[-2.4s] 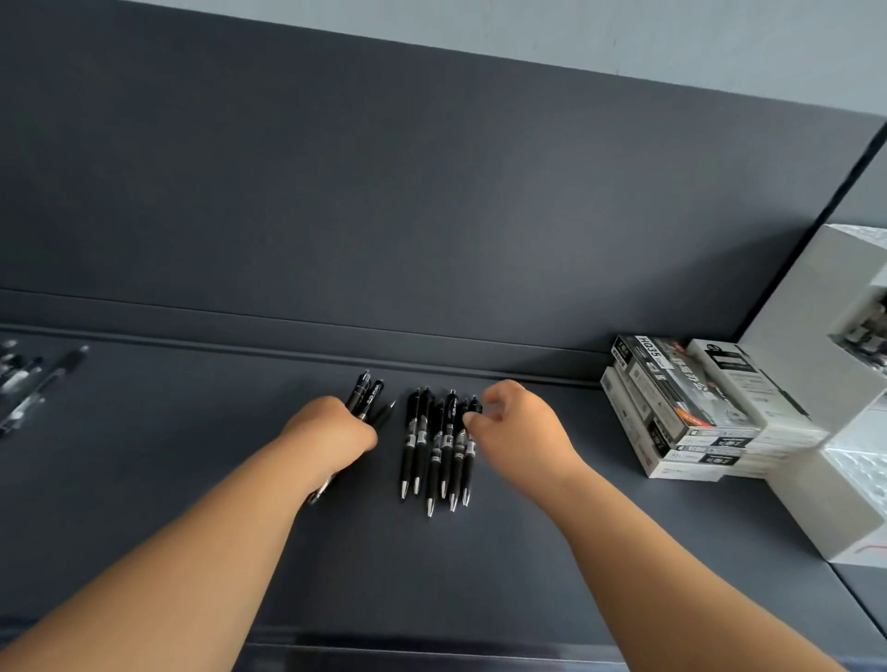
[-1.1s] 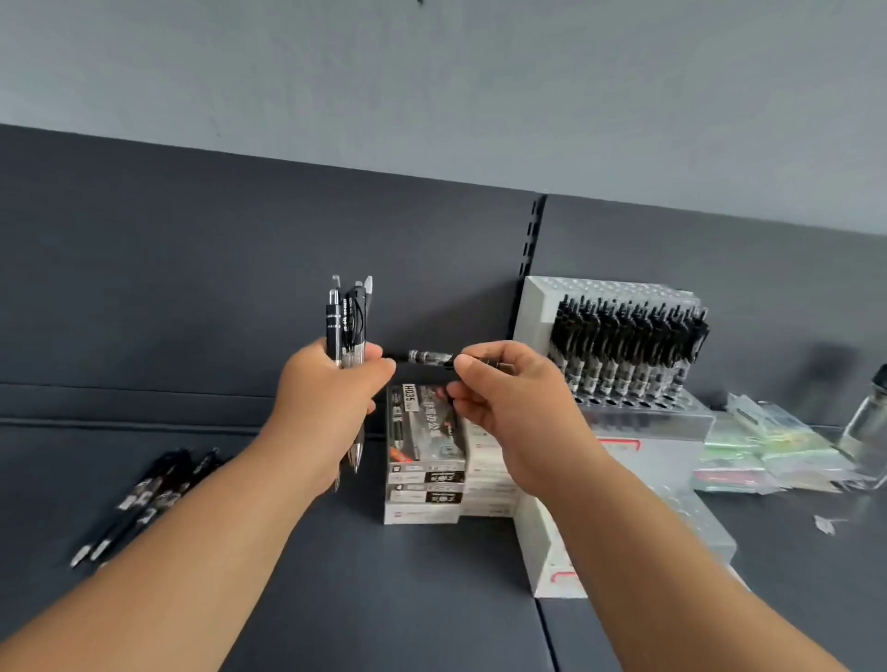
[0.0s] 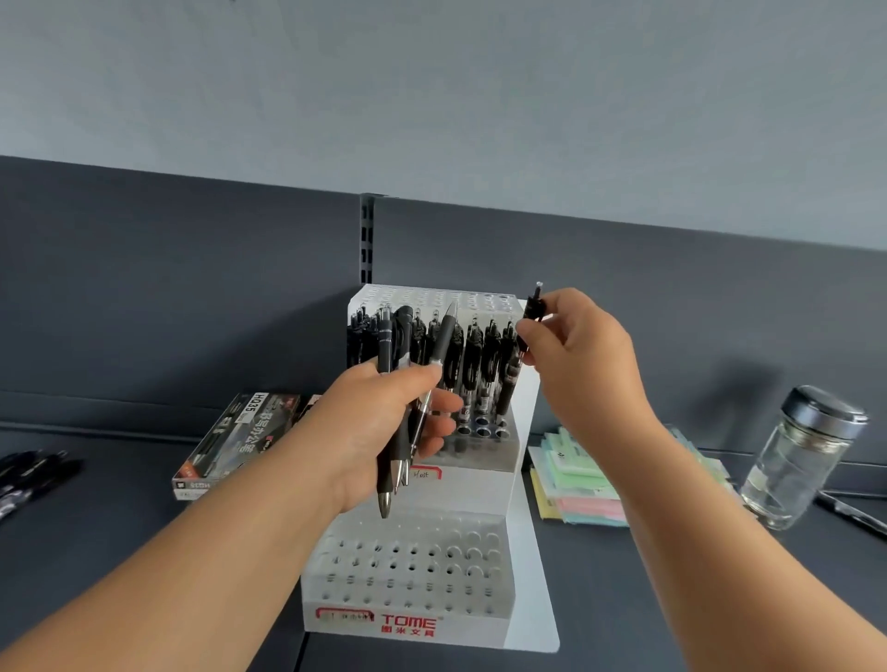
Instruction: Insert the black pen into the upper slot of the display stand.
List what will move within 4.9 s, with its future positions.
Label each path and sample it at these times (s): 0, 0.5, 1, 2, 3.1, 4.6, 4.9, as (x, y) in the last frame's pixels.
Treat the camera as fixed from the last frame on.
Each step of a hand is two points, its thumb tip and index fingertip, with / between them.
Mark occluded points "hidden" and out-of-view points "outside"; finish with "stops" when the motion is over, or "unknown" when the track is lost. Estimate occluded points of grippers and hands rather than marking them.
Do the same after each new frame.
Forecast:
bunch of black pens: (402, 402) (400, 404) (401, 398) (446, 352) (389, 386) (264, 406) (269, 405)
black retractable pen: (516, 360) (492, 374) (495, 378) hidden hidden hidden hidden
black retractable pen: (431, 381) (437, 379) (451, 372) (500, 367) (507, 387) hidden hidden
black retractable pen: hidden hidden hidden hidden (407, 378) (354, 377) (355, 379)
left hand: (445, 366)/(439, 372) (448, 377)/(446, 373) (457, 383)/(442, 374) (500, 346)/(481, 338) (414, 341)/(423, 351) (284, 364)/(303, 366) (293, 376)/(305, 376)
right hand: (525, 311)/(523, 311) (496, 333)/(500, 340) (502, 334)/(505, 345) (505, 365)/(481, 366) (515, 373)/(512, 377) (348, 354)/(344, 363) (350, 355)/(358, 373)

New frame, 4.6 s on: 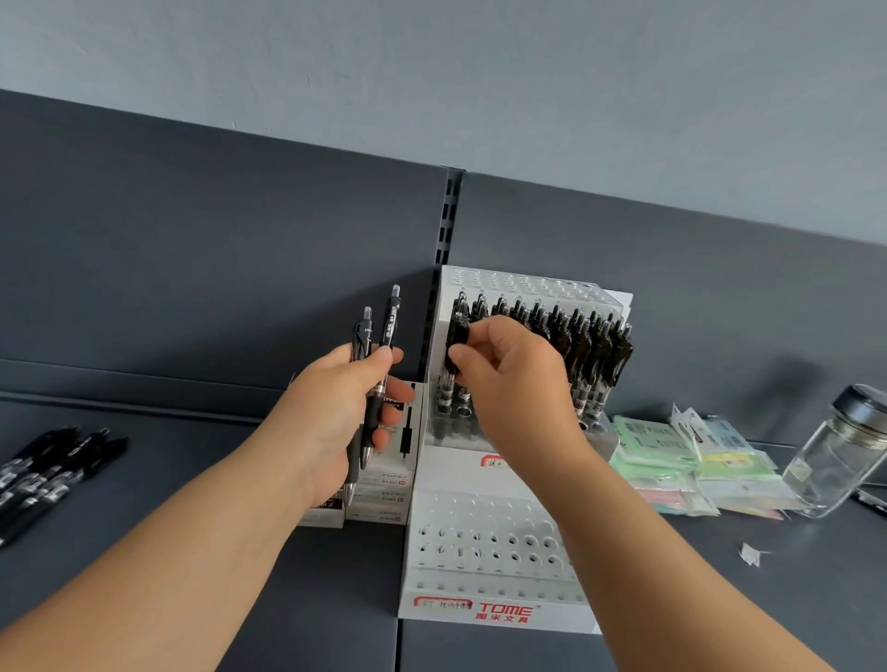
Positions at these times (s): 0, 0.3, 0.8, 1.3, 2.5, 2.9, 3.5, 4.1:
bunch of black pens: (369, 395) (379, 396) (398, 402) hidden hidden hidden hidden hidden
black retractable pen: (380, 374) (396, 369) (452, 361) (485, 356) (474, 369) (474, 369) (474, 369) hidden
black retractable pen: hidden hidden hidden (382, 405) (536, 336) (502, 363) (495, 373) hidden
left hand: (390, 352)/(406, 354) (404, 365)/(412, 365) (436, 367)/(450, 367) (401, 345)/(416, 379) (454, 403)/(438, 378) (445, 428)/(441, 371) (439, 426)/(444, 376) (366, 415)/(345, 347)
right hand: (457, 343)/(455, 353) (460, 345)/(470, 364) (481, 321)/(474, 324) (506, 308)/(501, 298) (561, 290)/(559, 287) (512, 320)/(512, 309) (501, 347)/(505, 352) (439, 375)/(436, 335)

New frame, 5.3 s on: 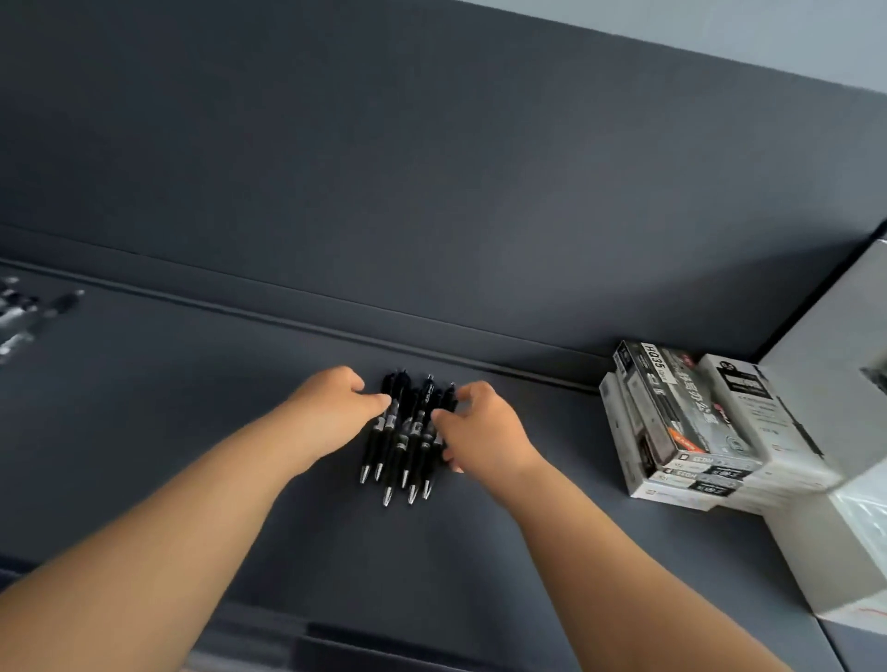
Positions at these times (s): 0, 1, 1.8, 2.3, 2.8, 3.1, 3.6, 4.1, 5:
bunch of black pens: (407, 434) (429, 408) (571, 415) outside outside outside outside outside outside
black retractable pen: hidden hidden (722, 418) outside outside outside outside hidden hidden
left hand: (389, 395)/(368, 388) (474, 394)/(468, 400) (623, 422)/(614, 407) outside outside outside outside outside outside
right hand: (431, 412)/(451, 398) (440, 408)/(445, 381) (746, 365)/(762, 360) outside outside outside outside outside outside

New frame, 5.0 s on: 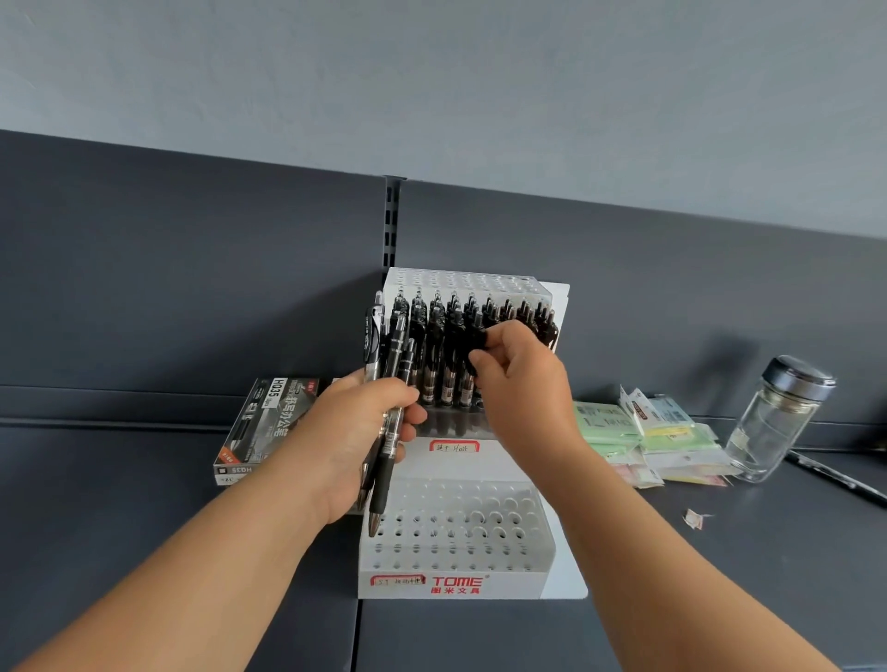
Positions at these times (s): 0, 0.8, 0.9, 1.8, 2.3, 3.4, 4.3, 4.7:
bunch of black pens: (387, 409) (419, 395) (413, 396) (411, 398) (431, 386) (441, 381) hidden hidden
black retractable pen: hidden (492, 359) (519, 334) (491, 365) hidden hidden hidden hidden
black retractable pen: hidden hidden hidden hidden (455, 401) (508, 365) stops
black retractable pen: hidden hidden hidden hidden hidden (454, 382) (561, 338) (534, 361)
left hand: (417, 390)/(417, 392) (452, 360)/(460, 387) (443, 362)/(454, 390) (439, 375)/(443, 376) (468, 379)/(470, 371) (464, 360)/(478, 378) (478, 357)/(495, 380) (482, 340)/(475, 388)
right hand: (480, 345)/(478, 344) (529, 315)/(521, 311) (560, 288)/(551, 280) (503, 341)/(502, 335) (473, 344)/(477, 348) (520, 348)/(520, 352) (585, 304)/(581, 306) (547, 337)/(545, 340)

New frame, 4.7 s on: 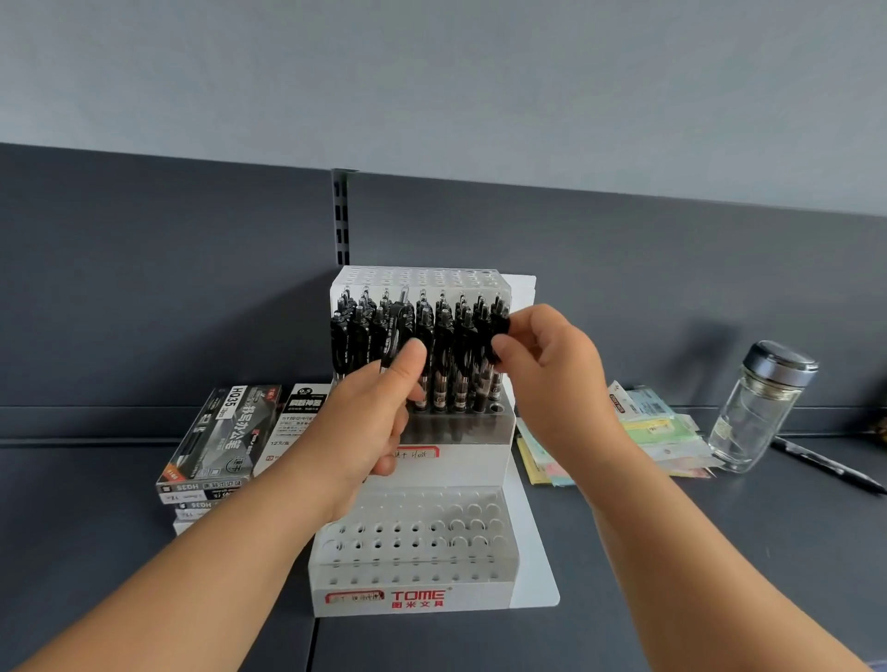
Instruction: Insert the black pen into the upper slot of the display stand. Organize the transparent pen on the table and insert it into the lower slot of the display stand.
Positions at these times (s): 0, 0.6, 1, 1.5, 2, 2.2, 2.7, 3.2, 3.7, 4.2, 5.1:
black retractable pen: (392, 374) (413, 378) (462, 382) (519, 342) (504, 365) (504, 365) (505, 365) (508, 367) (510, 363) (510, 363) hidden
left hand: (419, 341)/(424, 392) (417, 377)/(436, 380) (467, 386)/(475, 383) (434, 466)/(438, 427) (438, 462)/(436, 431) (440, 459)/(438, 431) (442, 453)/(439, 429) (461, 427)/(458, 391) (417, 419)/(412, 382) (225, 495)/(217, 433) outside
right hand: (499, 334)/(497, 338) (494, 351)/(495, 362) (479, 334)/(472, 347) (535, 307)/(521, 300) (511, 344)/(511, 344) (515, 344)/(512, 350) (513, 350)/(513, 357) (513, 352)/(518, 363) (501, 358)/(502, 327) (354, 483)/(344, 431) outside

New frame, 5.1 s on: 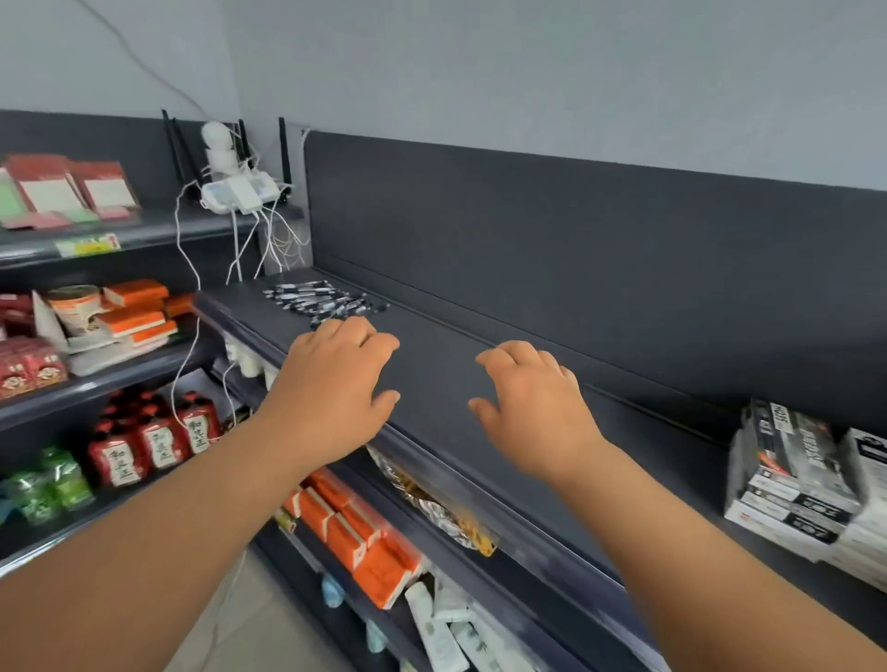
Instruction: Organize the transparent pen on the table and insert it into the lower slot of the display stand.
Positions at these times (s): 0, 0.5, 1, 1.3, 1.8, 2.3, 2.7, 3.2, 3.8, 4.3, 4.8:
bunch of transparent pens: (349, 308) (349, 308) (349, 308) (349, 308) (342, 319) (353, 318) (357, 299) (375, 287) (451, 324) (638, 429) outside
transparent pen with black grip: hidden hidden hidden hidden hidden hidden (361, 273) (395, 265) (490, 333) (734, 476) outside
left hand: (402, 387)/(399, 332) (333, 318)/(326, 284) (336, 293)/(328, 278) (334, 297)/(326, 292) (340, 309)/(329, 309) (356, 303)/(355, 307) (359, 288)/(366, 289) (376, 277)/(374, 270) (454, 319)/(452, 306) (675, 434)/(672, 410) outside
right hand: (470, 394)/(479, 355) (375, 327)/(388, 307) (364, 298)/(379, 290) (363, 297)/(380, 301) (344, 312)/(340, 314) (345, 309)/(342, 301) (350, 287)/(350, 281) (393, 284)/(389, 275) (503, 337)/(500, 334) (795, 461)/(781, 481) outside

